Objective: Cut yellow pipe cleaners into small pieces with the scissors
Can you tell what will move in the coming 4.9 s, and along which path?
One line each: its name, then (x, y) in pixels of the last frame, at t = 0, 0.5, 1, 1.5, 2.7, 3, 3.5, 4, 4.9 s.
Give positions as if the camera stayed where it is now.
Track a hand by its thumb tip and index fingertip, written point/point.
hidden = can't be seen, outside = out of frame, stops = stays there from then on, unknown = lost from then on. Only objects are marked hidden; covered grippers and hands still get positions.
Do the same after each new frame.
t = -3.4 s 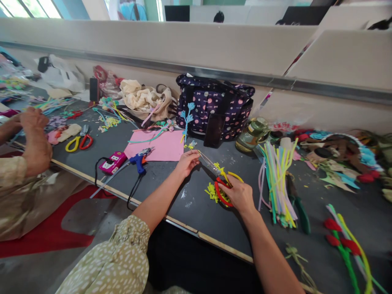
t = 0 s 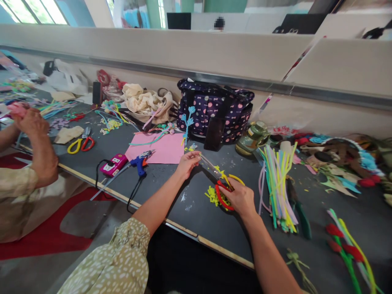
red and yellow handled scissors: (220, 177) (223, 176) (224, 177) (227, 173) (231, 171) (235, 171) (242, 168) (245, 168) (230, 174)
short yellow pipe cleaner piece: (198, 154) (198, 153) (205, 162) (193, 153) (191, 150) hidden hidden hidden hidden
short yellow pipe cleaner piece: hidden hidden hidden hidden hidden hidden hidden (214, 190) (200, 154)
left hand: (202, 158)/(200, 154) (201, 157)/(200, 153) (201, 166)/(209, 159) (196, 159)/(197, 150) (193, 152)/(191, 146) (207, 167)/(207, 166) (213, 177)/(214, 177) (214, 193)/(215, 191) (201, 157)/(199, 154)
right hand: (221, 186)/(224, 183) (224, 183)/(229, 179) (223, 184)/(229, 181) (226, 181)/(233, 179) (230, 179)/(237, 177) (233, 177)/(239, 175) (239, 176)/(239, 175) (241, 176)/(241, 173) (228, 181)/(230, 177)

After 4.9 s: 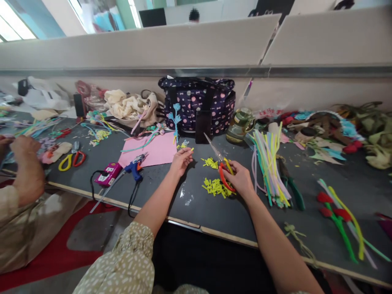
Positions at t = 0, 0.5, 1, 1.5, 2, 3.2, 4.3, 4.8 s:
red and yellow handled scissors: (222, 163) (212, 168) (217, 164) (224, 165) (228, 162) (217, 170) stops
right hand: (221, 171)/(224, 167) (216, 177)/(221, 168) (217, 174)/(223, 166) (225, 174)/(225, 170) (225, 172)/(230, 166) (218, 177)/(224, 173) (218, 177)/(226, 176) (218, 177)/(226, 176)

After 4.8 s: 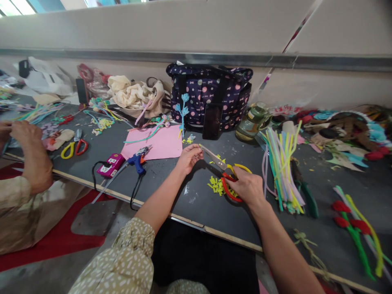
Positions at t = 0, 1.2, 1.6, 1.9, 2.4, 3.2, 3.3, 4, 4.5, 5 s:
right hand: (225, 176)/(234, 176) (225, 174)/(234, 173) (223, 175)/(232, 170) (223, 174)/(234, 169) (223, 175)/(232, 169) (223, 175)/(231, 169) (222, 175)/(231, 169) (222, 175)/(230, 168) (222, 176)/(230, 170) (222, 175)/(230, 172)

